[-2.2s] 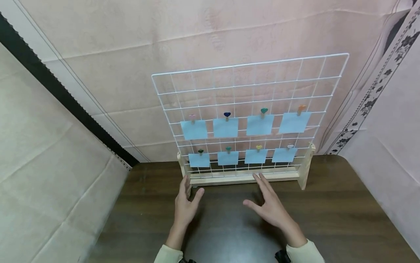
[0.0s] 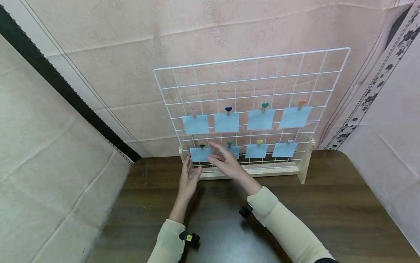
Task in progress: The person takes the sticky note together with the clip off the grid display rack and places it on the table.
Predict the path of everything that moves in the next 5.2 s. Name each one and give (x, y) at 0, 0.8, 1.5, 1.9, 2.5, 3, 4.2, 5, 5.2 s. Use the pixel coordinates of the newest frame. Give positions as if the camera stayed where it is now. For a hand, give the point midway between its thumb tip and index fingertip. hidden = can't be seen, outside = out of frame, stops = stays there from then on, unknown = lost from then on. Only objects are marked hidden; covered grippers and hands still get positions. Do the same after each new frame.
light blue sticky note: (200, 155) (200, 155) (199, 157) (199, 157) (200, 157) (199, 158) (198, 163) stops
dark green heart clip: (202, 147) (202, 147) (202, 147) (201, 146) (202, 146) (203, 147) (213, 147) (221, 151) (223, 150)
left hand: (193, 161) (194, 160) (195, 162) (194, 162) (193, 162) (193, 164) (190, 168) stops
right hand: (207, 149) (201, 144) (199, 143) (198, 144) (198, 144) (199, 143) (209, 141) (218, 147) (220, 147)

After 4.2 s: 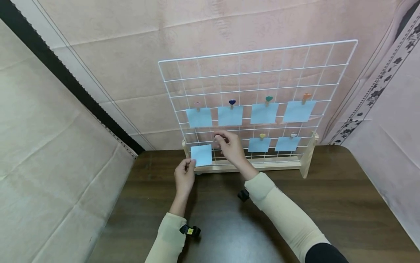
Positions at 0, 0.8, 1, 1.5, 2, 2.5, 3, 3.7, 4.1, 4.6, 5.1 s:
light blue sticky note: (201, 156) (201, 158) (201, 158) (201, 160) (200, 163) (199, 166) (199, 168) (200, 174) (201, 177) (201, 181) (201, 185)
dark green heart clip: (216, 140) (224, 144) (226, 144) (232, 144) (235, 149) (240, 153) (243, 156) (251, 161) (256, 167) (263, 172) (265, 177)
left hand: (193, 161) (194, 163) (193, 163) (193, 165) (192, 168) (191, 171) (190, 174) (192, 179) (193, 182) (193, 186) (193, 190)
right hand: (213, 135) (221, 140) (223, 140) (230, 141) (234, 145) (239, 148) (242, 151) (250, 158) (256, 162) (262, 167) (264, 172)

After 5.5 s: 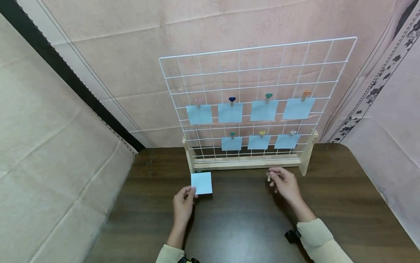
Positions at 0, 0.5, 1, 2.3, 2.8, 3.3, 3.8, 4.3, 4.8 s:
light blue sticky note: (201, 183) (201, 184) (200, 185) (198, 189) (198, 190) stops
dark green heart clip: (268, 177) (272, 180) (277, 182) (286, 189) stops
left hand: (194, 188) (192, 189) (191, 190) (187, 194) (189, 195) (189, 196) (187, 194) stops
right hand: (268, 171) (272, 173) (277, 176) (284, 184) stops

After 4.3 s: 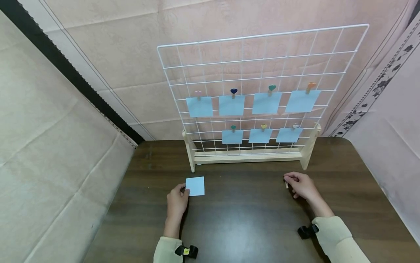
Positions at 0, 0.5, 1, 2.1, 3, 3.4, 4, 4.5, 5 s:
light blue sticky note: (195, 186) (195, 187) (194, 175) stops
left hand: (186, 186) (185, 187) (182, 186) (197, 173) (210, 159) (212, 152) (218, 143) (220, 139) (224, 138)
right hand: (283, 177) (283, 178) (285, 175) (271, 155) (243, 132) (240, 128) (234, 126) (232, 125) (230, 124)

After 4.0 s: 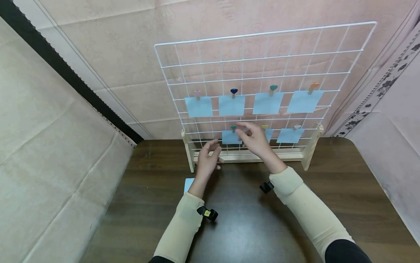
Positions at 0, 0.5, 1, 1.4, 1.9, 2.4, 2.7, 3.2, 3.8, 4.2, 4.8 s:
light blue sticky note: (231, 138) (231, 138) (231, 139) (231, 140) (231, 140) (231, 140) (230, 140) (230, 141) (228, 144) (225, 148) (223, 154)
teal heart clip: (234, 129) (233, 128) (233, 128) (233, 128) (233, 128) (233, 129) (233, 128) (234, 128) (238, 129) (246, 133) (253, 138)
left hand: (218, 143) (220, 139) (224, 138) (224, 139) (224, 139) (224, 139) (223, 139) (222, 141) (219, 144) (216, 148) (214, 154)
right hand: (234, 126) (232, 125) (230, 125) (229, 125) (229, 126) (230, 126) (230, 125) (231, 125) (235, 126) (243, 130) (250, 135)

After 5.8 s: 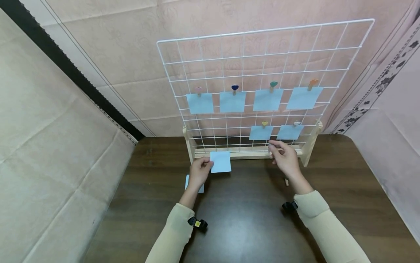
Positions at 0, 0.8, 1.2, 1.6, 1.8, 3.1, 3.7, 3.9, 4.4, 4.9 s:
light blue sticky note: (220, 161) (219, 176) (219, 180) stops
teal heart clip: (270, 148) (292, 170) (293, 175) (295, 178) stops
left hand: (211, 161) (210, 171) (210, 176) (211, 181) (210, 181) (212, 180) (215, 171) (218, 169) (228, 161) (241, 148)
right hand: (268, 144) (290, 165) (290, 169) (292, 173) (292, 174) (291, 174) (289, 163) (288, 155) (278, 139) (271, 125)

